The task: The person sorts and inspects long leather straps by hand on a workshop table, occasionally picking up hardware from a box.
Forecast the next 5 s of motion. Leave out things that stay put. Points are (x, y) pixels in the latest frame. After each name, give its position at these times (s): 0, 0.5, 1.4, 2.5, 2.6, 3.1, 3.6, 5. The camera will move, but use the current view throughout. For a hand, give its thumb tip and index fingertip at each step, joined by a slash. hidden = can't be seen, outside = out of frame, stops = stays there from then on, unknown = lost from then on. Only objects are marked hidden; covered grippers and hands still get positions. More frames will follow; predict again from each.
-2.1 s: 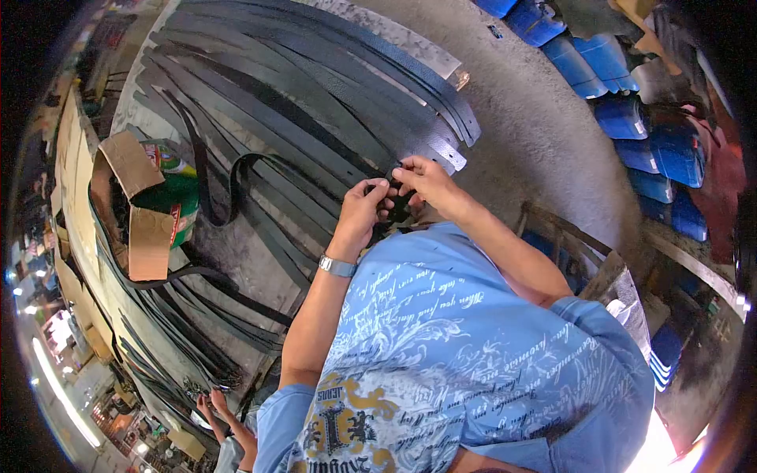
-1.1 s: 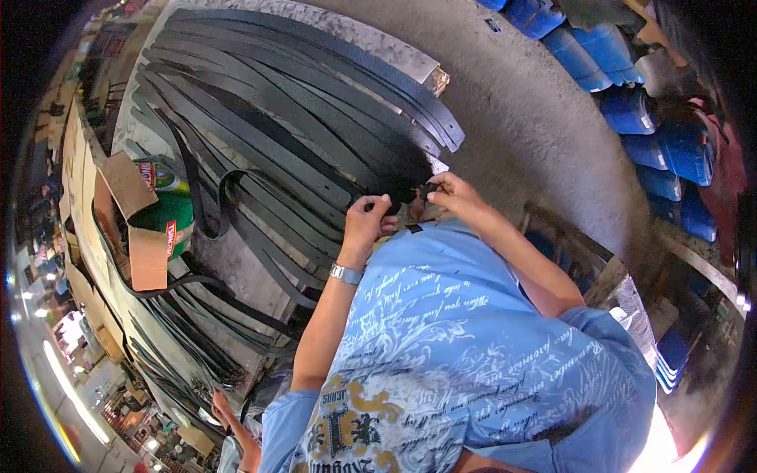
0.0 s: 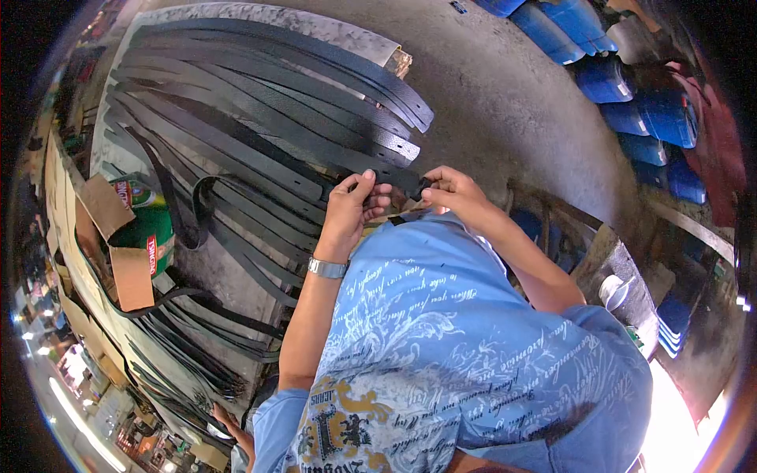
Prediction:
black leather strap with slotted end: (287, 131) (279, 131) (255, 135) (261, 131) (260, 132) (237, 135) (207, 119) hidden
small black keeper loop: (422, 186) (402, 181) (368, 178) (348, 175) (348, 177) hidden hidden hidden
left hand: (370, 171)/(375, 181) (373, 175)/(375, 188) (362, 187)/(358, 184) (350, 186)/(340, 176) (347, 183)/(341, 176) (349, 178)/(355, 180) (294, 237)/(304, 234) (221, 301)/(233, 293)
right hand: (424, 192)/(422, 183) (401, 185)/(398, 176) (389, 199)/(380, 167) (396, 209)/(386, 184) (396, 210)/(387, 186) (387, 192)/(379, 179) (370, 193)/(374, 185) (381, 138)/(382, 122)

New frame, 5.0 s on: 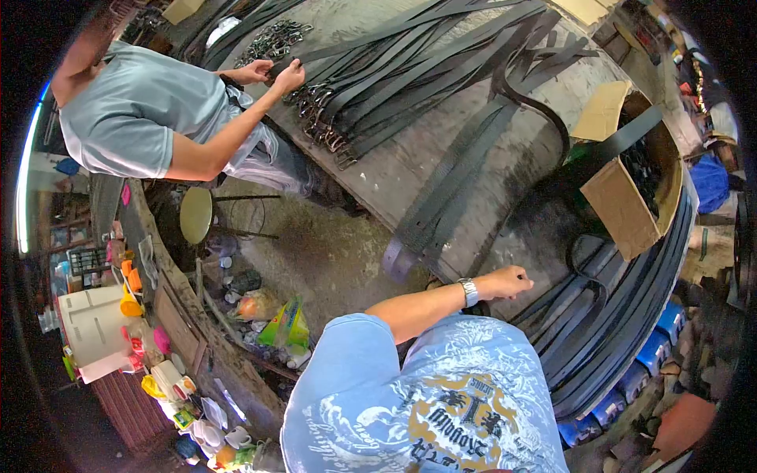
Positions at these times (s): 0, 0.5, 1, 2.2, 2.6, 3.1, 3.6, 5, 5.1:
small black keeper loop: hidden hidden hidden (533, 256) (536, 273) stops
left hand: (534, 284)/(525, 289) (533, 278)/(523, 282) (536, 269)/(535, 265) (541, 265)/(541, 258) (535, 285)/(544, 281) stops
right hand: (555, 413)/(561, 414) (555, 415)/(562, 415) (559, 420)/(568, 420) (590, 324)/(603, 312) (640, 187)/(644, 166) (662, 162)/(662, 159) (657, 170)/(658, 159) (637, 160)/(634, 145) (651, 165)/(648, 150)

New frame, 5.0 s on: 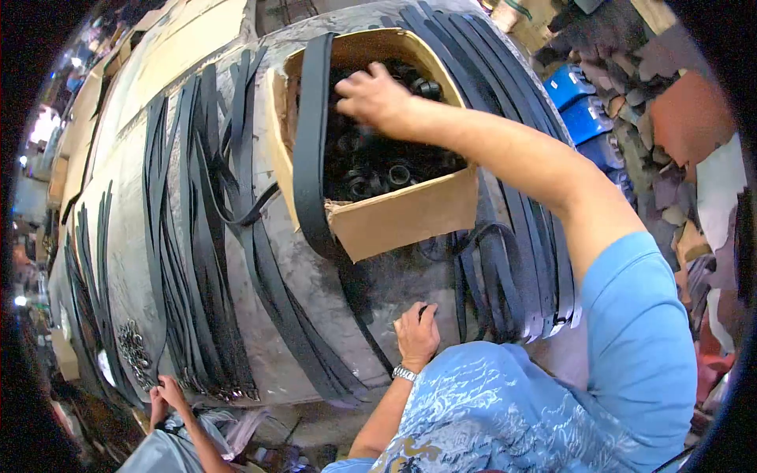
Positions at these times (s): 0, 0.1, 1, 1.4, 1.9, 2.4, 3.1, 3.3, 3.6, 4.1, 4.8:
right hand: (364, 116)/(346, 109) (381, 96)/(360, 90) (417, 97)/(409, 89) (404, 110)/(390, 107) (437, 137)/(429, 137) (471, 161)/(458, 148) (355, 200)/(321, 173) (361, 151)/(337, 141) (394, 84)/(378, 64) (366, 161)/(349, 151) (506, 160)/(489, 141)

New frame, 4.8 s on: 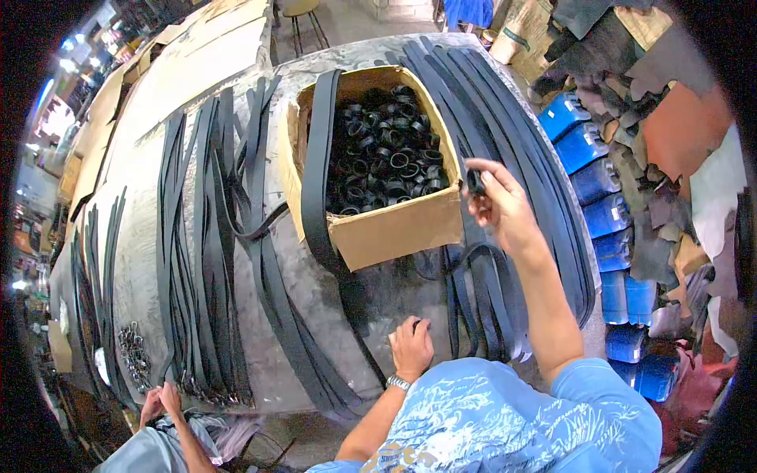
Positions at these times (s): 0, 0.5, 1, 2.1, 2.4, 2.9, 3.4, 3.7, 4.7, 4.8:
small black keeper loop: (416, 324) (417, 325) (423, 325) (458, 338) (460, 337) (462, 340) (435, 337) (435, 335) (447, 347) (447, 351)
black leather ring loop: (474, 181) (482, 252) (481, 292) (475, 325) (475, 325) (474, 326) (496, 281) (492, 200) hidden hidden
left hand: (426, 334)/(427, 322) (426, 333)/(427, 323) (436, 322)/(432, 313) (469, 345)/(459, 325) (471, 345)/(461, 325) (471, 347)/(461, 328) (439, 339)/(437, 328) (434, 338)/(432, 326) (456, 348)/(452, 338) (455, 355)/(450, 340)
right hand: (481, 177)/(468, 163) (491, 249)/(479, 235) (498, 286)/(486, 290) (487, 315)/(475, 321) (486, 316)/(475, 322) (487, 317)/(475, 326) (502, 294)/(498, 273) (524, 221)/(527, 174) (463, 362)/(476, 343) (461, 362)/(472, 348)

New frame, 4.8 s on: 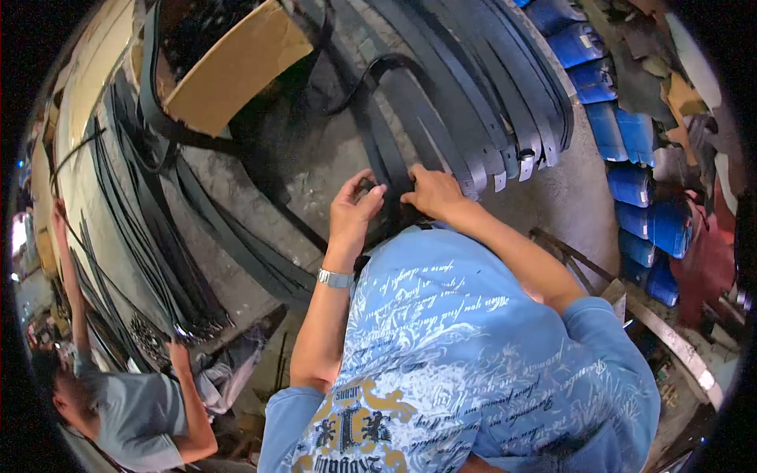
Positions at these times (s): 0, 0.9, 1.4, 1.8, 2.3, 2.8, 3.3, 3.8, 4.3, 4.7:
small black keeper loop: (368, 186) (362, 229) (364, 233) (369, 217) (367, 200) (324, 128) (314, 173) (305, 224) stops
long black leather belt strap: (362, 116) (367, 140) (359, 142) (353, 143) (347, 123) (332, 186) (309, 258) (312, 217) stops
left hand: (377, 186)/(371, 172) (371, 232)/(362, 216) (373, 233)/(364, 219) (380, 231)/(360, 199) (377, 238)/(373, 213) (348, 408)/(349, 402) (302, 373)/(300, 357) (315, 237)/(298, 211) stops
right hand: (402, 198)/(414, 179) (368, 148)/(370, 149) (363, 169)/(365, 166) (364, 190)/(368, 190) (360, 186)/(362, 182) (314, 126)/(314, 121) (325, 255)/(317, 251) (346, 230)/(345, 230) (349, 227)/(357, 222) (349, 228)/(359, 223)

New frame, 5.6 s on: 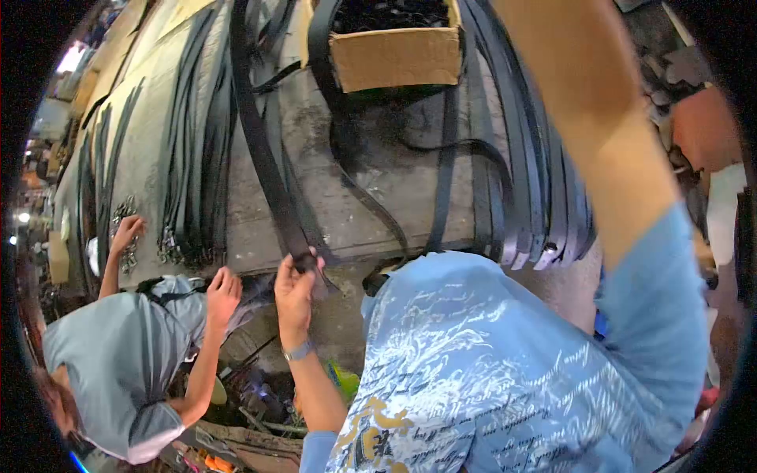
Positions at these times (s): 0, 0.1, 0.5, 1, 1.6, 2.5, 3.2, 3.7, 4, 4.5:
long black leather belt strap: (289, 136) (279, 132) (308, 114) (313, 115) hidden hidden hidden hidden hidden hidden
curled black leather strap: (477, 145) (477, 145) (477, 145) (477, 145) (477, 145) (484, 146) (478, 166) (475, 161) (468, 165) (470, 142)

